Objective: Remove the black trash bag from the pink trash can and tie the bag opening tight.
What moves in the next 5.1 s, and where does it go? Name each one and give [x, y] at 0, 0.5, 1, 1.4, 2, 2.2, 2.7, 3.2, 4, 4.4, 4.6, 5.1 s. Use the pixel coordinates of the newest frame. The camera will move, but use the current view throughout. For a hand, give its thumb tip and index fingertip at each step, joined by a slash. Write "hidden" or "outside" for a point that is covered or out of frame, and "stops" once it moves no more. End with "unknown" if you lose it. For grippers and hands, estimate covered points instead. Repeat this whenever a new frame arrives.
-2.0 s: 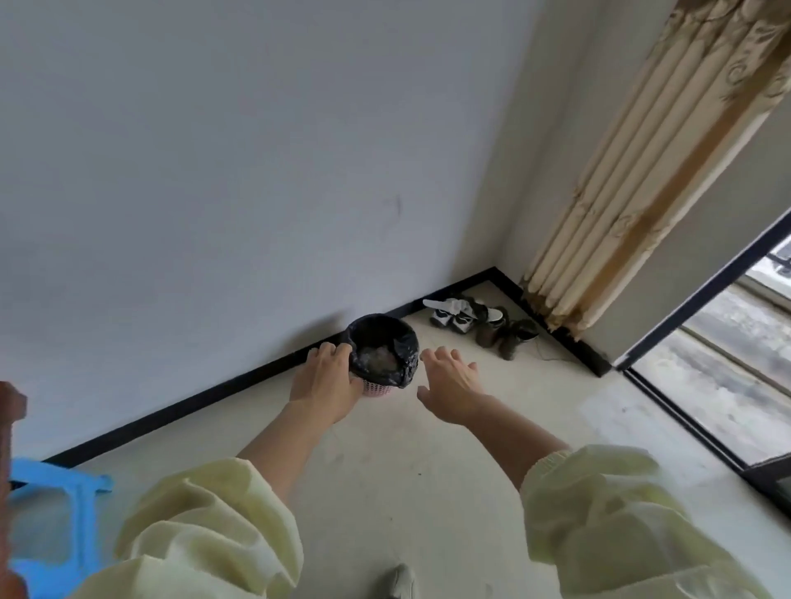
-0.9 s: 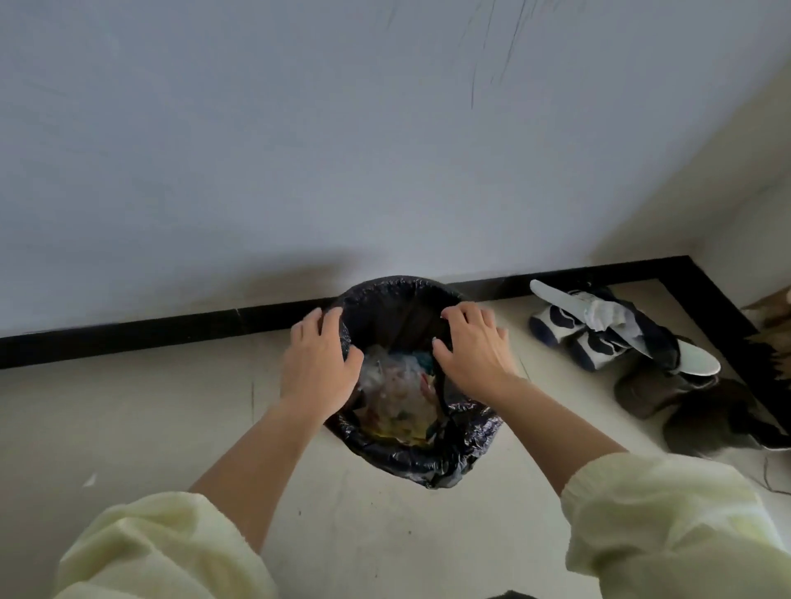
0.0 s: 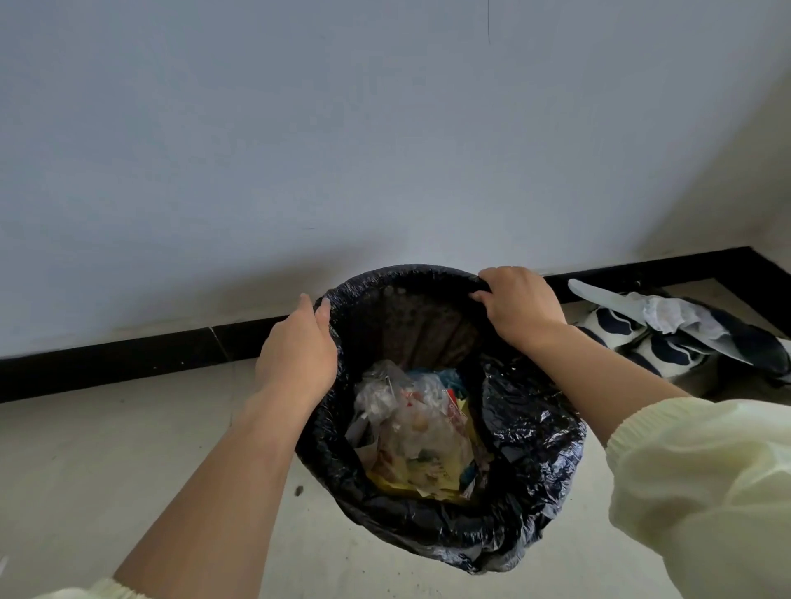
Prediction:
black plastic trash bag: [435, 417] [438, 415] [434, 408] [438, 409] [428, 387] [428, 385] [420, 390] [412, 389] [414, 387] [416, 377] [415, 380] [420, 374]
left hand: [319, 296]/[301, 283] [335, 298]/[321, 274] [385, 314]/[392, 290] [404, 355]/[396, 305] [520, 574]/[459, 489] [523, 545]/[459, 492] [447, 417]/[395, 438] [452, 405]/[378, 425] [312, 331]/[326, 297] [364, 326]/[329, 346] [321, 336]/[321, 314] [308, 294]/[326, 305]
right hand: [476, 286]/[490, 293] [499, 295]/[498, 302] [429, 334]/[419, 337] [472, 315]/[464, 314] [543, 377]/[591, 398] [574, 381]/[590, 399] [483, 348]/[491, 365] [482, 430]/[496, 433] [524, 316]/[536, 322] [508, 383]/[567, 274] [511, 361]/[516, 316] [546, 290]/[536, 278]

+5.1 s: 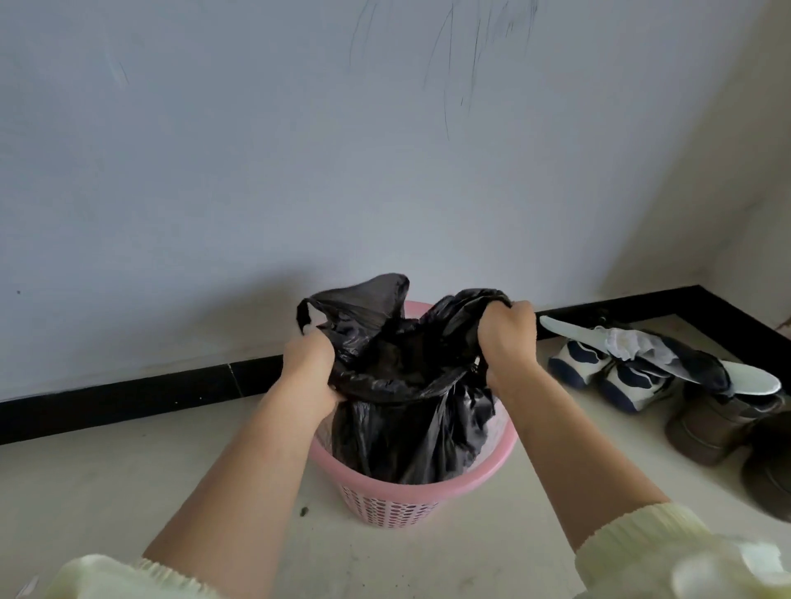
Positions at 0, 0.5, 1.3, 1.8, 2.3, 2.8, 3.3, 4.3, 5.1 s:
black plastic trash bag: [404, 383] [265, 220] [89, 503] [103, 500] [80, 502] [57, 506] [37, 507] [44, 475] [68, 498]
left hand: [316, 324]/[329, 335] [192, 173]/[233, 170] [23, 460]/[12, 464] outside outside outside outside outside [54, 323]/[87, 324]
right hand: [496, 314]/[489, 306] [331, 134]/[315, 94] [183, 411]/[186, 410] [165, 446]/[215, 383] [174, 420]/[183, 415] [205, 293]/[199, 292] [225, 279]/[202, 240] [240, 222]/[231, 218] [110, 300]/[73, 284]

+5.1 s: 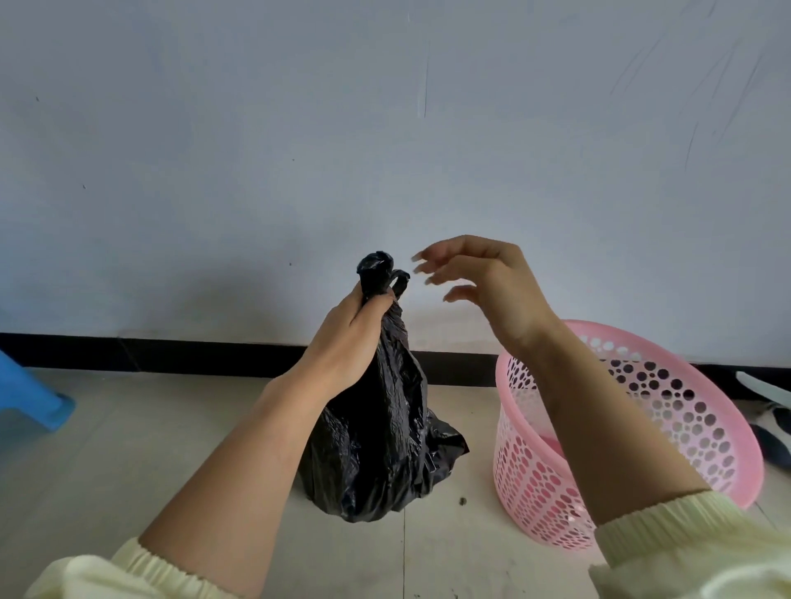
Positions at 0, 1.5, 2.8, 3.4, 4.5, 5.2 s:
black plastic trash bag: [377, 420] [383, 438] [385, 449] [382, 443] [381, 452] [381, 457]
left hand: [388, 289]/[398, 294] [383, 370]/[381, 348] [364, 345]/[371, 332] [312, 333]/[315, 327] [308, 381]/[325, 395] [337, 344]/[348, 383]
right hand: [439, 279]/[418, 263] [391, 380]/[379, 348] [398, 310]/[392, 325] [431, 307]/[423, 323] [419, 358]/[405, 370] [394, 353]/[387, 365]

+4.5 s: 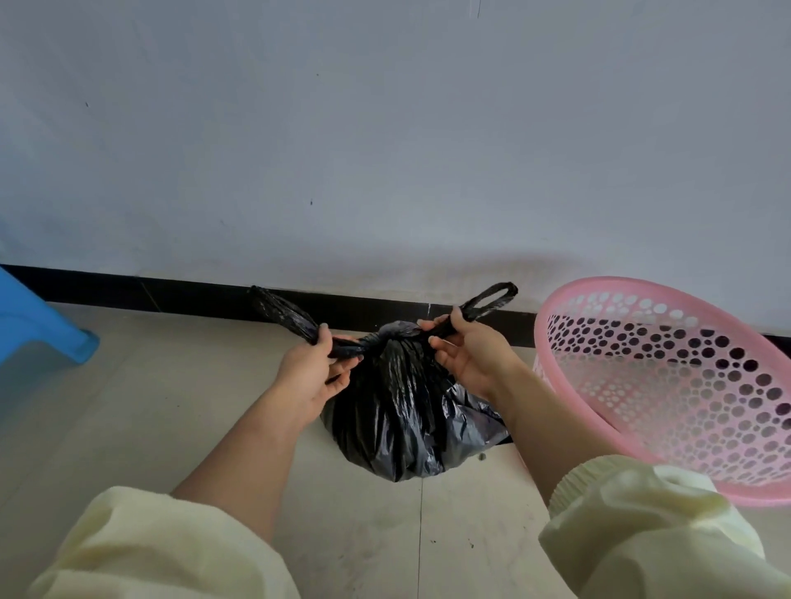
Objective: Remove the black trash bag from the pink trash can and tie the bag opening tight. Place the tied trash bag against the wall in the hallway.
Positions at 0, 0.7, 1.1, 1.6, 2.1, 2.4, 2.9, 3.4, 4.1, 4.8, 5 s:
black plastic trash bag: [405, 405] [407, 411] [416, 421] [426, 423] [417, 292] hidden hidden hidden hidden hidden hidden
left hand: [330, 329]/[348, 344] [363, 291]/[374, 332] [394, 356]/[402, 345] [421, 365]/[394, 352] [312, 285]/[307, 240] unknown
right hand: [451, 310]/[435, 322] [425, 304]/[416, 315] [416, 319]/[417, 327] [414, 285]/[431, 309] [347, 147]/[386, 129] unknown

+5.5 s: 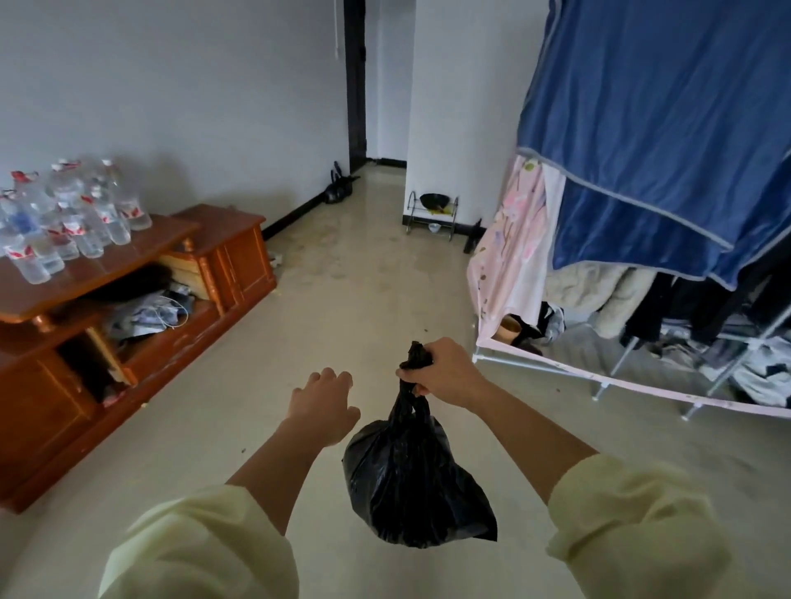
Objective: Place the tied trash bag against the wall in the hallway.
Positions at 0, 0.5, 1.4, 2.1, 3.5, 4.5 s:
black plastic trash bag: [414, 479] [372, 279] [352, 184] [345, 151] [334, 137] [323, 168]
left hand: [353, 402]/[349, 379] [337, 252]/[334, 244] [334, 177]/[331, 174] [330, 147]/[328, 145] [322, 134]/[321, 133] [307, 155]/[309, 153]
right hand: [398, 372]/[408, 379] [365, 233]/[372, 234] [347, 161]/[353, 164] [343, 134]/[346, 136] [332, 132]/[335, 133] [323, 165]/[325, 166]

